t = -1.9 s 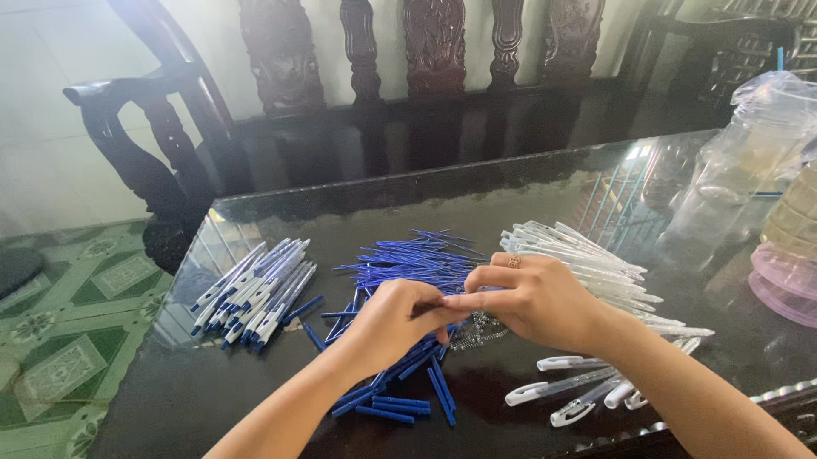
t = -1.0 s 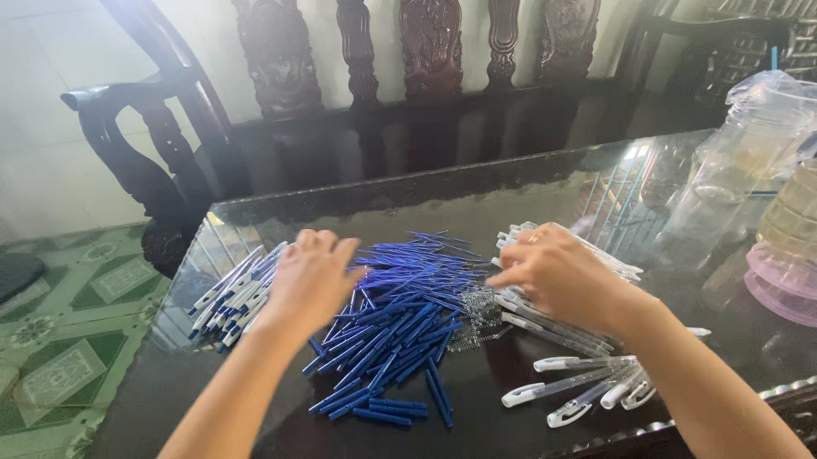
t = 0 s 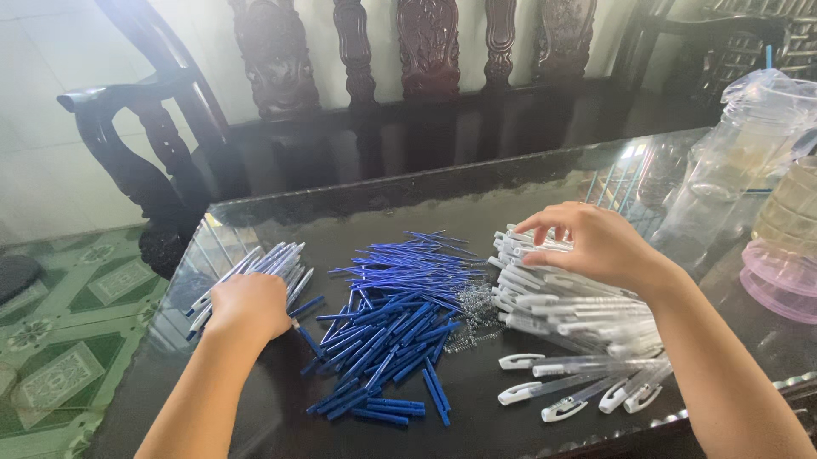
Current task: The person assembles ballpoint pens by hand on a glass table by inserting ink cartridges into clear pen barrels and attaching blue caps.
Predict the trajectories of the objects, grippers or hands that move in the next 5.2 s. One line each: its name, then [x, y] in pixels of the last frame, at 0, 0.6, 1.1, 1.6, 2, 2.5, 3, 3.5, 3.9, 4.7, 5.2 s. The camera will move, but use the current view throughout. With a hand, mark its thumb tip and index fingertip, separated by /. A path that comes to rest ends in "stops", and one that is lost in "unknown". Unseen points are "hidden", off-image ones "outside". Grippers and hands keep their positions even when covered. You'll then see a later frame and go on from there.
clear pen barrel with white clip: hidden [395, 232] [469, 302] [461, 306] hidden hidden hidden hidden hidden [464, 282] [493, 277]
left hand: [276, 316]/[267, 311] [356, 259]/[362, 241] [448, 307]/[408, 327] [440, 312]/[413, 331] [381, 321]/[348, 336] [417, 300]/[411, 303] [343, 280]/[336, 256] [363, 297]/[356, 287] [364, 296]/[361, 292] [372, 298]/[375, 297] [348, 277]/[344, 270]
right hand: [520, 263]/[518, 236] [505, 249]/[496, 226] [472, 304]/[453, 299] [469, 310]/[461, 302] [493, 292]/[448, 285] [473, 294]/[449, 284] [513, 280]/[500, 293] [497, 285]/[491, 290] [494, 289]/[489, 290] [466, 291]/[466, 283] [489, 286]/[491, 283]

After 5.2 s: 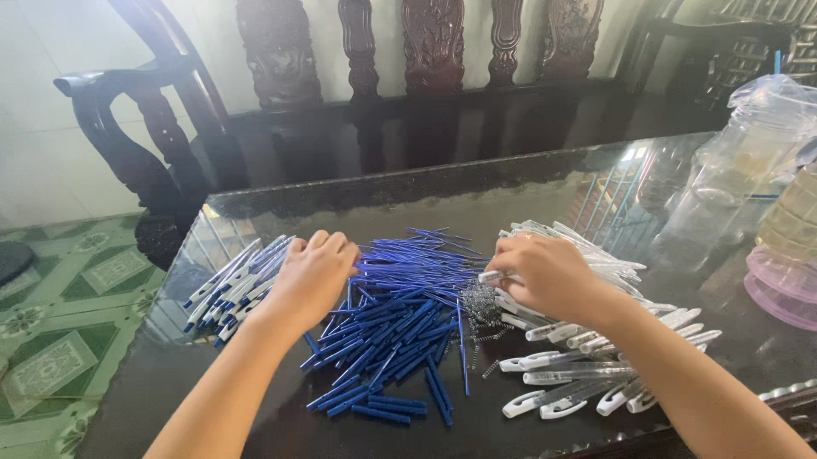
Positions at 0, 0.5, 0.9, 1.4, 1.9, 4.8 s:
clear pen barrel with white clip: [498, 275] [529, 257] hidden hidden hidden hidden
thin blue ink cartridge: [462, 346] [460, 333] [457, 311] hidden hidden hidden
left hand: [351, 272]/[347, 265] [474, 388]/[442, 366] [453, 368]/[438, 360] [371, 264]/[374, 262] [276, 295]/[262, 278] unknown
right hand: [494, 284]/[496, 282] [530, 268]/[512, 260] [559, 318]/[545, 310] [524, 291]/[520, 281] [523, 273]/[516, 267] unknown

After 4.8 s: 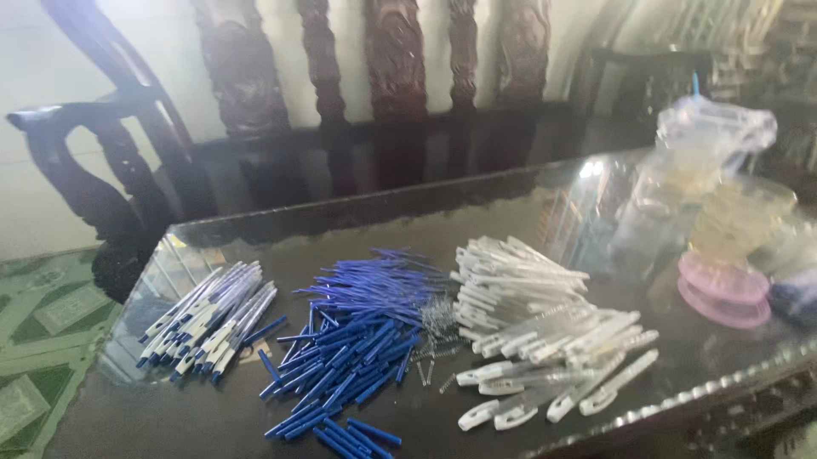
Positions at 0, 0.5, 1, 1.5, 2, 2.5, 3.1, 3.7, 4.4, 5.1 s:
clear pen barrel with white clip: hidden hidden hidden [407, 262] [380, 314] hidden hidden [458, 277] hidden hidden

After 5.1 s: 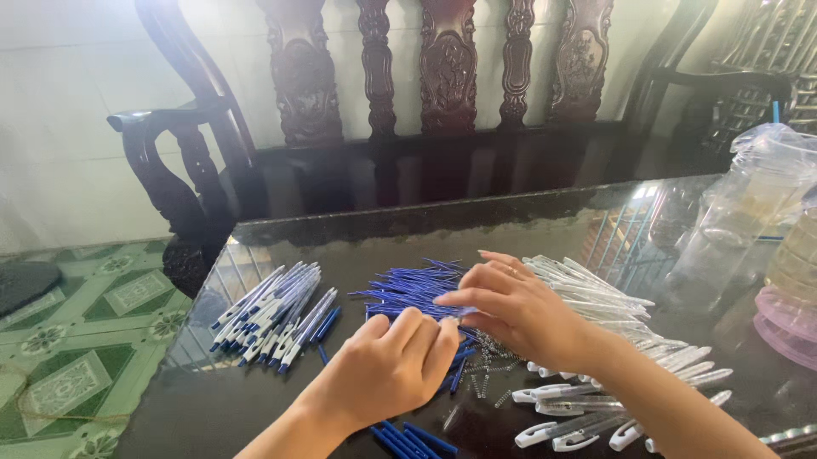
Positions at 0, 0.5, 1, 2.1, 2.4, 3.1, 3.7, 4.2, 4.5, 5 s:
clear pen barrel with white clip: [460, 315] [468, 318] hidden [532, 299] [531, 308] hidden hidden hidden hidden hidden
clear pen barrel with white clip: hidden hidden hidden hidden hidden hidden hidden [465, 318] [449, 319] [483, 312]
left hand: [449, 329]/[439, 329] [453, 328]/[421, 329] [410, 327]/[390, 353] [392, 282]/[387, 284] [361, 280]/[352, 280] [297, 340]/[296, 330] [402, 310]/[411, 316] [416, 322]/[417, 340] [436, 328]/[412, 345] [429, 341]/[414, 302]
right hand: [464, 319]/[440, 305] [469, 328]/[465, 326] [501, 308]/[447, 313] [519, 309]/[499, 312] [521, 326]/[512, 328] [547, 340]/[537, 317] [464, 336]/[446, 272] [467, 329]/[455, 317] [464, 322]/[427, 315] [482, 307]/[454, 304]

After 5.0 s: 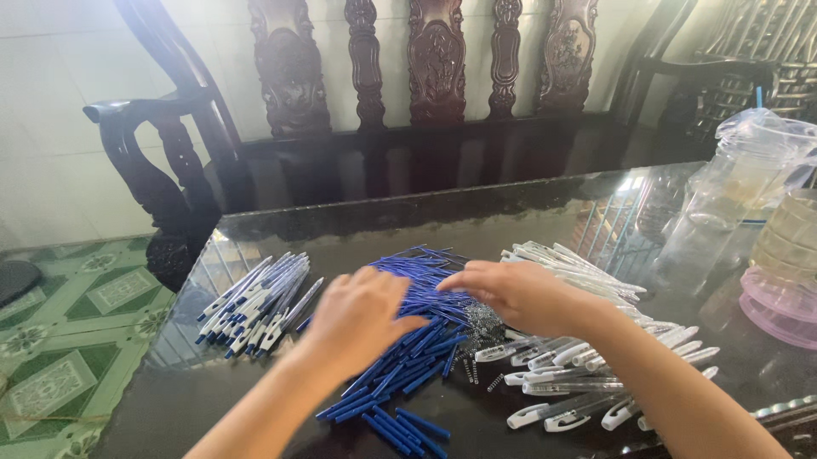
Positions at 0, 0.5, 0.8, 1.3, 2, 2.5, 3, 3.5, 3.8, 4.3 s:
clear pen barrel with white clip: [474, 298] [506, 291] [517, 293] hidden hidden hidden hidden hidden hidden hidden
clear pen barrel with white clip: hidden hidden hidden hidden hidden [396, 238] [452, 276] [447, 287] [446, 292] [463, 285]
left hand: [420, 329]/[404, 291] [362, 281]/[367, 283] [331, 291]/[321, 284] [290, 315]/[283, 309] [284, 324]/[284, 326] [345, 274]/[349, 265] [378, 293]/[395, 283] [420, 304]/[402, 311] [410, 302]/[393, 323] [403, 303]/[397, 329]
right hand: [473, 293]/[445, 291] [514, 301]/[487, 306] [518, 305]/[491, 310] [533, 329]/[512, 316] [510, 313]/[500, 296] [460, 302]/[446, 261] [466, 280]/[469, 280] [454, 294]/[450, 285] [463, 300]/[431, 282] [454, 298]/[438, 284]

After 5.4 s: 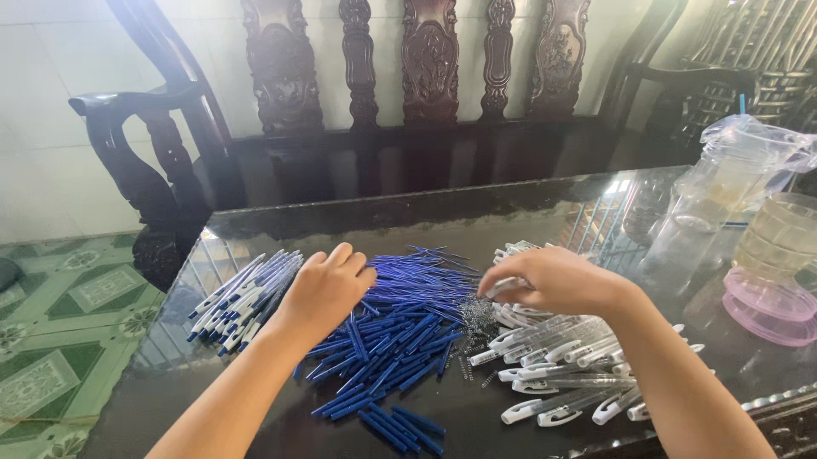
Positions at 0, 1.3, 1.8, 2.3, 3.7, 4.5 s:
clear pen barrel with white clip: hidden hidden [452, 303] [448, 307] [504, 295] hidden
left hand: [360, 278]/[357, 285] [291, 316]/[274, 305] [436, 305]/[433, 297] [437, 317]/[416, 323] [335, 284]/[319, 276] [298, 315]/[279, 310]
right hand: [491, 303]/[475, 291] [494, 303]/[487, 290] [457, 313]/[436, 293] [457, 310]/[437, 302] [511, 303]/[493, 304] [512, 312]/[501, 292]

